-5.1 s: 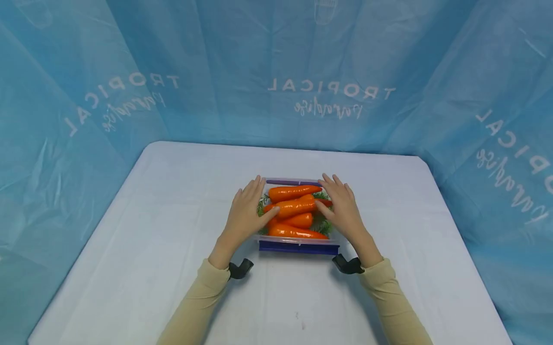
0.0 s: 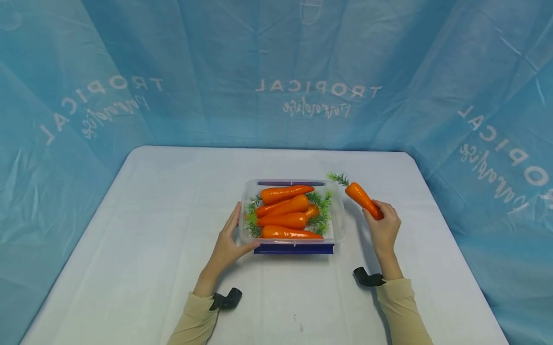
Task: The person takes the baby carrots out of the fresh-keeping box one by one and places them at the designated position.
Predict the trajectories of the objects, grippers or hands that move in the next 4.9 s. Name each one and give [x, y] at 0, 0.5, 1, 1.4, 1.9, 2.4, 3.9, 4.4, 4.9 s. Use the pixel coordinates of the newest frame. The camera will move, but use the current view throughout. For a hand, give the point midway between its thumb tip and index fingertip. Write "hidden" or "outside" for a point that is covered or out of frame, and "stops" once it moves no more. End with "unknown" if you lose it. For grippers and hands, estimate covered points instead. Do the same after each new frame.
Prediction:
orange carrot with green leaves: [363, 199] [359, 203] [356, 206] [355, 206] [352, 205] [353, 221] stops
right hand: [361, 204] [357, 208] [353, 211] [351, 212] [349, 213] [349, 209] [311, 202] [296, 211] [293, 217]

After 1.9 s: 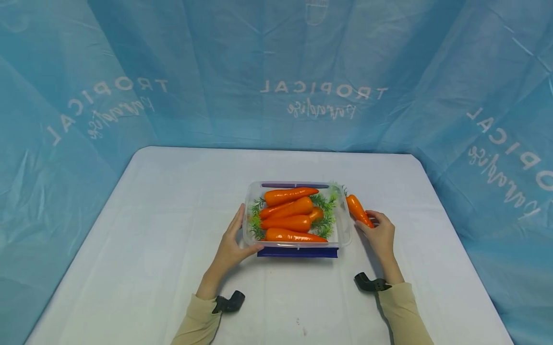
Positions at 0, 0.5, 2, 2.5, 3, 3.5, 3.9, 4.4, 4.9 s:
orange carrot with green leaves: [359, 211] [359, 227] stops
right hand: [354, 216] [354, 212] [315, 204] [300, 214] [297, 220] [297, 221] [297, 221] [297, 218] [300, 214]

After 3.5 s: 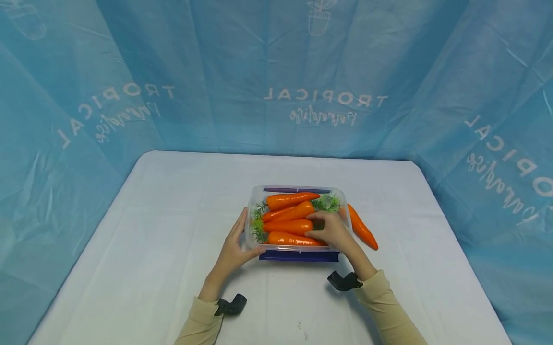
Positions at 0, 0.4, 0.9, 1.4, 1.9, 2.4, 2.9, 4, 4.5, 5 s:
orange carrot with green leaves: [290, 226] [291, 226] [292, 223] [292, 220] [298, 209] [315, 200] [337, 195] [367, 201] [364, 204] [365, 209]
right hand: [298, 225] [299, 225] [299, 221] [302, 218] [311, 214] [327, 208] [348, 204] [375, 210] [371, 213] [369, 216]

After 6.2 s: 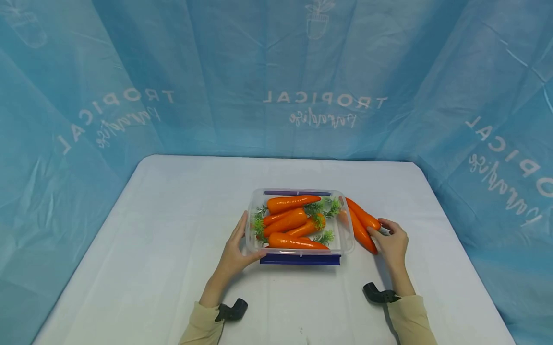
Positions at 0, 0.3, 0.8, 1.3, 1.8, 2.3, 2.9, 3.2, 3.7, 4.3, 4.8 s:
orange carrot with green leaves: [288, 221] [288, 221] [288, 221] [288, 221] [288, 221] [286, 221] [286, 221] [287, 222] [286, 222] [292, 220] [303, 213]
right hand: [368, 223] [369, 216] [347, 205] [309, 205] [295, 207] [292, 214] [291, 218] [292, 218] [290, 219] [300, 219] [315, 216]

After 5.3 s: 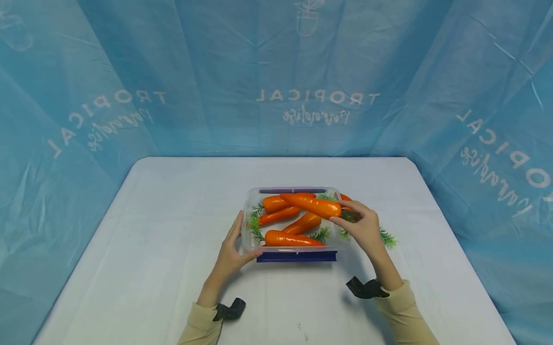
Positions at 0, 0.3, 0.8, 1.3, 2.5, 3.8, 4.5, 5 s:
orange carrot with green leaves: [314, 204] [327, 198] [351, 191] [364, 192] [363, 199] stops
right hand: [327, 210] [340, 205] [363, 200] [374, 201] [370, 207] [372, 207] [346, 196] [323, 202]

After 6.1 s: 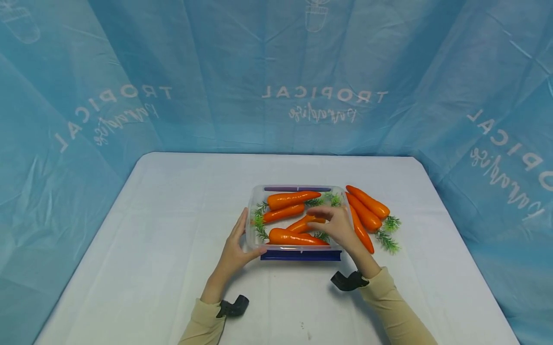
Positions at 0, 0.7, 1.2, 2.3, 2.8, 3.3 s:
orange carrot with green leaves: [296, 238] [296, 238] [295, 238] [296, 236] [299, 220] [308, 210]
right hand: [301, 217] [297, 226] [295, 233] [296, 233] [301, 220] [311, 211]

